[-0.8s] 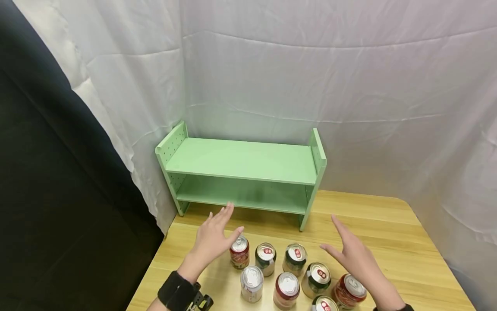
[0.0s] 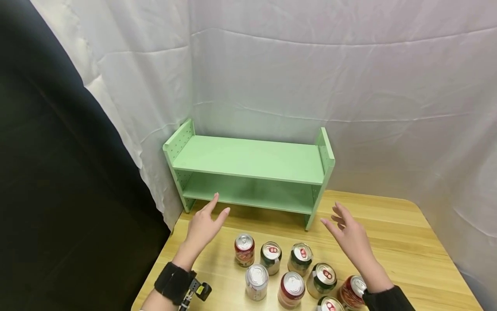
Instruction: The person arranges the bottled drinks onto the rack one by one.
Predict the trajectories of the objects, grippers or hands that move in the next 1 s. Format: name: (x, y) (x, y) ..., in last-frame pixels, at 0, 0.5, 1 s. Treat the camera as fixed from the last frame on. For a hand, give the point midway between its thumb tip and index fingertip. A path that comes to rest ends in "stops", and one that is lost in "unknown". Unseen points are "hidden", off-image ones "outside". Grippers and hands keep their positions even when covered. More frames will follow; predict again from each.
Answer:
left hand: (224, 201) (206, 195) (180, 182)
right hand: (331, 210) (335, 201) (335, 193)

